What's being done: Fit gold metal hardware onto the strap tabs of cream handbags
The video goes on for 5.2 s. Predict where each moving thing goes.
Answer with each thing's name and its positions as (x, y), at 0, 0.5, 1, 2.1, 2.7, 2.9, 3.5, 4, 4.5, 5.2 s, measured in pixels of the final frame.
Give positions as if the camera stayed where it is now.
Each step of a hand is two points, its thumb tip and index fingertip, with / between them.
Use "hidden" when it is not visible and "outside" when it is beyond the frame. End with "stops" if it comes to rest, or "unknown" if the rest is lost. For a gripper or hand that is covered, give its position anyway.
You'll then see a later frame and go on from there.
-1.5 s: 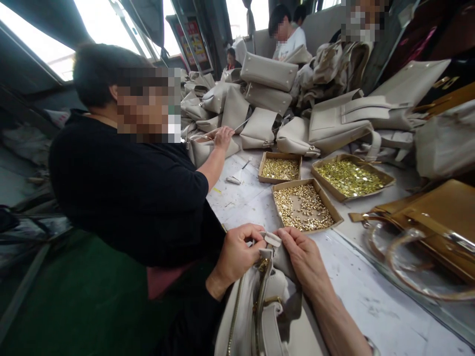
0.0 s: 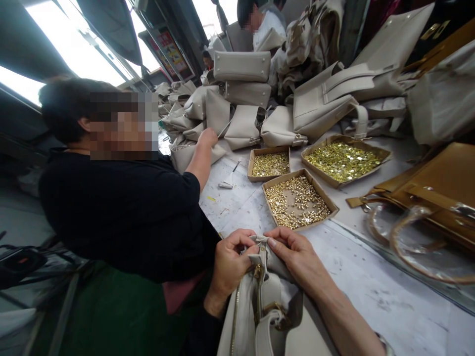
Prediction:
cream handbag with gold zipper: (269, 309) (267, 304) (303, 355) outside outside outside outside outside outside outside
left hand: (256, 247)/(254, 251) (256, 247)/(254, 248) (265, 259)/(264, 261) (295, 280)/(286, 253) (300, 275)/(285, 251) (302, 282)/(285, 252) (305, 290)/(289, 251) (303, 291)/(285, 248) (297, 286)/(286, 244) (301, 299)/(285, 257)
right hand: (265, 239)/(264, 241) (263, 240)/(263, 240) (271, 252)/(271, 252) (300, 270)/(301, 264) (296, 260)/(302, 264) (297, 273)/(305, 276) (312, 294)/(308, 280) (315, 288)/(309, 279) (301, 274)/(306, 273) (318, 305)/(305, 302)

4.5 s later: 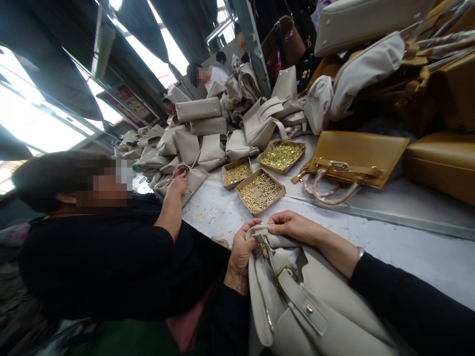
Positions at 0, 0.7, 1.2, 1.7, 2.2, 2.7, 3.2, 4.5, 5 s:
cream handbag with gold zipper: (306, 295) (309, 317) (311, 311) (311, 313) (310, 314) (309, 316) (307, 311) stops
left hand: (265, 239)/(259, 222) (266, 243)/(258, 228) (269, 244)/(262, 230) (268, 242)/(262, 230) (270, 244)/(263, 232) (270, 245)/(263, 233) stops
right hand: (264, 229)/(272, 233) (278, 244)/(272, 247) (274, 246)/(269, 246) (277, 247)/(277, 247) (278, 244)/(279, 248) (274, 245)/(278, 254) (276, 244)/(280, 255) (272, 236)/(271, 238) (273, 234)/(273, 238)

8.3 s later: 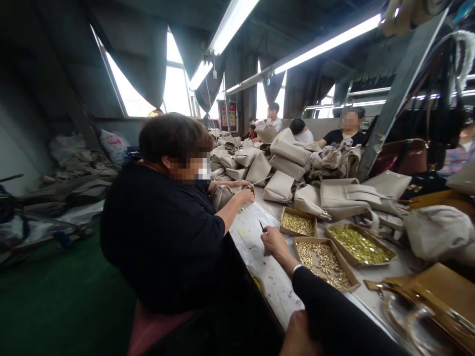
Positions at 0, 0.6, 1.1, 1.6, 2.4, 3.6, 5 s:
thin pointed metal tool: (263, 227) outside outside (445, 351) outside outside outside
right hand: (266, 234)/(264, 233) outside outside outside outside outside outside

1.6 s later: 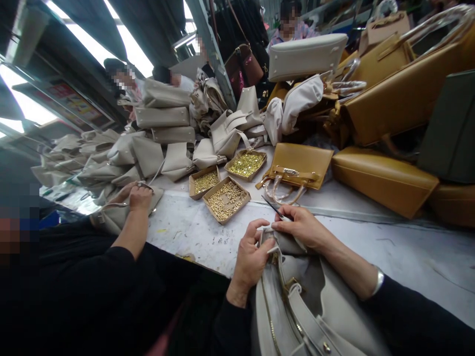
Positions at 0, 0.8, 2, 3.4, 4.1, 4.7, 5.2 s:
cream handbag with gold zipper: (310, 302) (304, 299) (306, 296) (306, 295) (304, 293) (302, 292) (306, 295)
thin pointed metal tool: (275, 209) (287, 234) (279, 232) (284, 234) hidden hidden hidden
left hand: (275, 241)/(271, 226) (274, 242)/(276, 230) (274, 244)/(278, 228) (275, 243)/(279, 230) stops
right hand: (272, 225)/(277, 224) (307, 236)/(294, 236) (291, 226)/(295, 231) (291, 232)/(289, 237) (291, 229)/(297, 231) (299, 236)/(298, 237) (297, 237)/(296, 239)

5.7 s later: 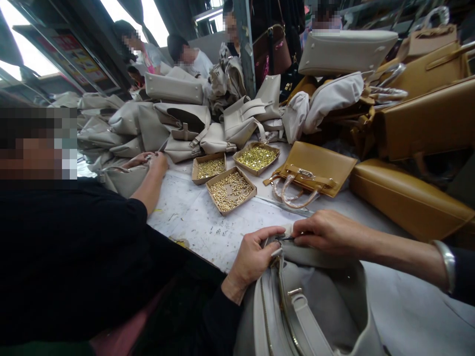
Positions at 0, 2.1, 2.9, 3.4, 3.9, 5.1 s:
cream handbag with gold zipper: (308, 305) (315, 322) (317, 321) (316, 322) (312, 328) (321, 324)
left hand: (279, 245)/(285, 231) (273, 244)/(273, 225) (263, 243)/(268, 223) stops
right hand: (298, 240)/(299, 244) (313, 267)/(292, 260) unknown

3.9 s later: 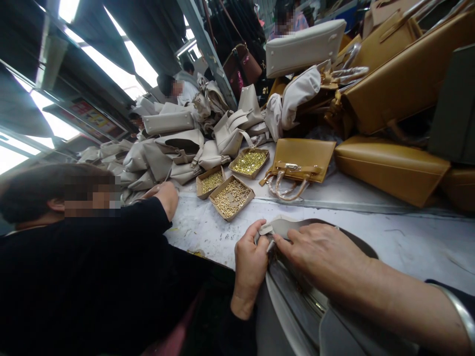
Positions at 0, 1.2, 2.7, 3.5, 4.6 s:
cream handbag with gold zipper: (315, 305) (322, 299) (321, 298) (333, 305) (309, 302)
left hand: (262, 237)/(265, 220) (264, 236)/(266, 220) (254, 250)/(256, 232) (254, 249)/(252, 234) (267, 258)/(263, 253)

